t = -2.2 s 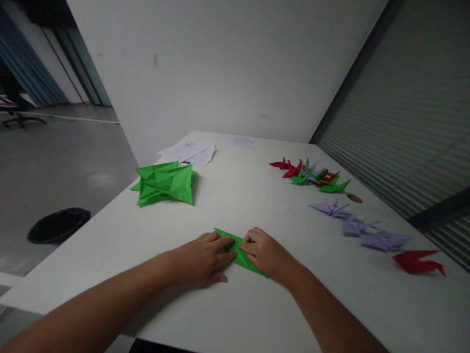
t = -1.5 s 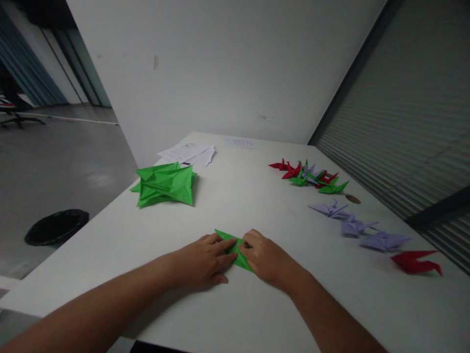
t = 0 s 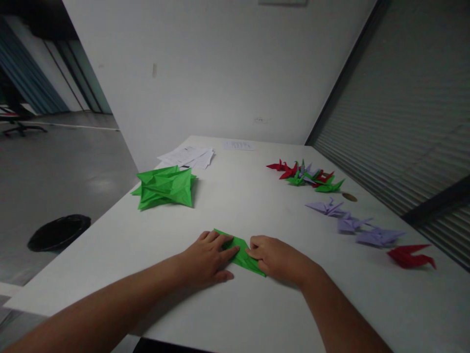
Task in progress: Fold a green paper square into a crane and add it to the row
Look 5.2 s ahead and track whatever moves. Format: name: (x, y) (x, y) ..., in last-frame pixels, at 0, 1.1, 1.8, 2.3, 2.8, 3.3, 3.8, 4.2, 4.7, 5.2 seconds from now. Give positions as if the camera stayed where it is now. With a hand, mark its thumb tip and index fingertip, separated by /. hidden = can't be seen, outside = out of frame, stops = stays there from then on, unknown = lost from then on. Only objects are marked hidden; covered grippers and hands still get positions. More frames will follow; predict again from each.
folded green origami paper: (239, 253) (241, 253) (242, 252) (241, 253) (239, 251) (233, 249) (232, 246) (236, 244) (240, 257) (245, 262)
left hand: (233, 279)/(240, 248) (233, 281)/(238, 247) (232, 272)/(238, 242) (231, 264)/(243, 250) (233, 255)/(237, 252) (225, 246)/(229, 247) (228, 254)/(229, 249) (225, 244)/(230, 247) (241, 253)/(241, 255) (241, 272)/(247, 271)
right hand: (255, 257)/(253, 260) (266, 264)/(260, 266) (265, 262)/(259, 268) (258, 259)/(261, 268) (260, 252)/(240, 248) (254, 280)/(235, 242) (249, 258)/(239, 257) (241, 252)/(239, 228) (241, 237)/(243, 225) (242, 240)/(245, 228)

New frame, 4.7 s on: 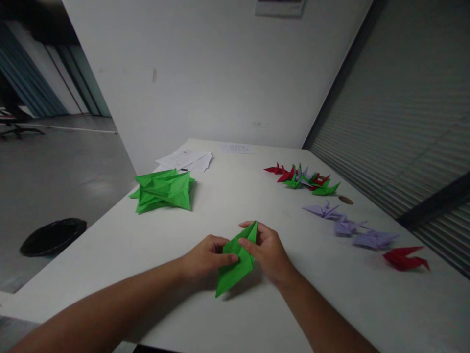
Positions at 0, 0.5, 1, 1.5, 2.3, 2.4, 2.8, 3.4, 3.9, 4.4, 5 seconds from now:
left hand: (239, 256)/(238, 258) (238, 276)/(244, 274) (237, 283)/(244, 258) (228, 280)/(238, 253) (222, 269)/(234, 255) (223, 270)/(234, 255) (224, 270)/(237, 254) (224, 271)/(236, 254) (223, 271)/(236, 254) (226, 271)/(234, 255) (232, 285)/(240, 253)
right hand: (238, 240)/(240, 228) (240, 243)/(242, 231) (246, 251)/(243, 247) (245, 250)/(241, 249) (241, 255)/(237, 256) (242, 255)/(236, 256) (243, 256)/(236, 259) (245, 259)/(236, 260) (246, 261)/(237, 262) (252, 262)/(240, 262) (251, 264)/(258, 270)

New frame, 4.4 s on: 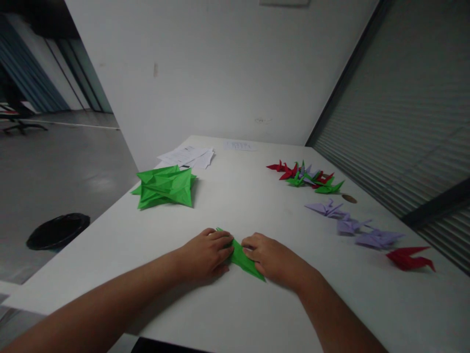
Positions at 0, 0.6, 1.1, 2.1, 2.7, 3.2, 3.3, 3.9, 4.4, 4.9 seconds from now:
folded green origami paper: (240, 255) (241, 258) (240, 257) (241, 260) (241, 260) (239, 263) (238, 263) stops
left hand: (228, 268)/(236, 252) (233, 281)/(242, 250) (234, 287)/(235, 253) (236, 289)/(241, 263) (233, 287)/(244, 256) (227, 272)/(241, 264) (227, 274)/(240, 266) (224, 287)/(236, 274) (224, 302)/(237, 278) (222, 307)/(237, 280)
right hand: (253, 259)/(241, 260) (253, 261)/(259, 268) (254, 261)/(255, 262) (257, 243)/(251, 245) (253, 259)/(245, 265) (247, 261)/(242, 267) (245, 260)/(242, 266) (243, 254)/(244, 258) stops

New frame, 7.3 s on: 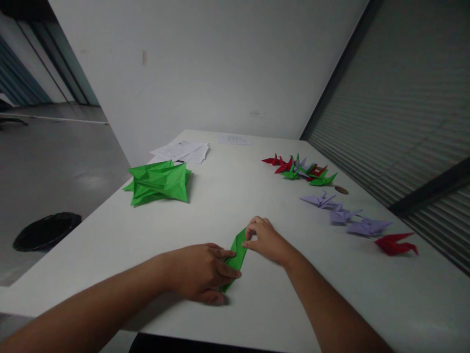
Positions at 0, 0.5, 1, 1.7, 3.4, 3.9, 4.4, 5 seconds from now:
folded green origami paper: (236, 259) (236, 258) (236, 257) (236, 257) (234, 261) (238, 254) (238, 245) (236, 245)
left hand: (224, 305)/(232, 287) (223, 301)/(231, 289) (221, 304)/(228, 291) (220, 314)/(234, 286) unknown
right hand: (243, 245)/(247, 240) (246, 242)/(250, 236) (246, 242)/(250, 236) (246, 241)/(251, 236) (235, 224)/(238, 214) (246, 221)/(241, 223) (247, 229)/(241, 231) (237, 240)/(235, 239)

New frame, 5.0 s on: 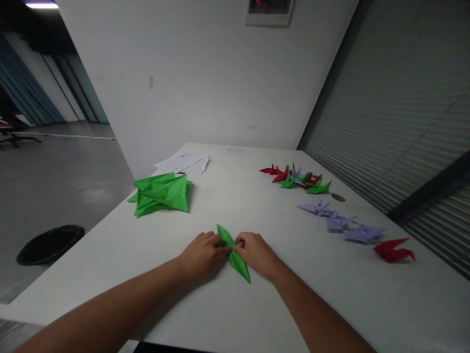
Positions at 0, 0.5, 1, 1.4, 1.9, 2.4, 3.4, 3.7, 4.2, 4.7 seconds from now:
folded green origami paper: (234, 253) (235, 252) (232, 235) (240, 229) (239, 232) (238, 234) (237, 234) (237, 232) (235, 228) (236, 235)
left hand: (221, 255)/(233, 250) (222, 252)/(236, 247) (232, 234)/(233, 228) (241, 228)/(228, 217) (239, 230)/(228, 225) (238, 231)/(227, 230) (237, 233)/(227, 229) (240, 234)/(232, 233) (237, 232)/(242, 231) (238, 231)/(241, 234)
right hand: (236, 248)/(234, 247) (236, 245)/(236, 247) (233, 230)/(238, 234) (242, 227)/(249, 230) (241, 229)/(248, 233) (241, 230)/(248, 232) (240, 233)/(246, 236) (239, 236)/(243, 236) (239, 238)/(233, 231) (241, 230)/(245, 229)

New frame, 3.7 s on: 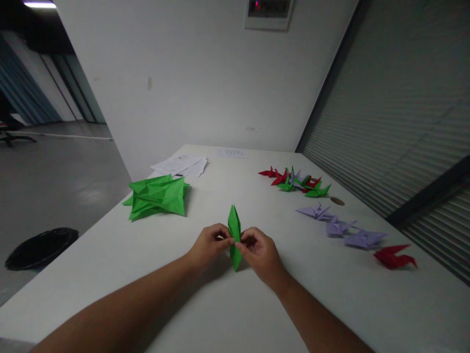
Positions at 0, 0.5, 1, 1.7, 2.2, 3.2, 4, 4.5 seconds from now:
left hand: (238, 241)/(230, 240) (235, 240)/(240, 237) (236, 239)/(239, 241) (237, 241)/(227, 235) (233, 242)/(236, 237) (236, 240)/(235, 237) stops
right hand: (237, 243)/(241, 243) (237, 246)/(231, 238) (239, 237)/(244, 236) (236, 239)/(243, 237) (240, 236)/(244, 233) (240, 240)/(242, 235) (239, 244)/(240, 239) (238, 245)/(239, 243)

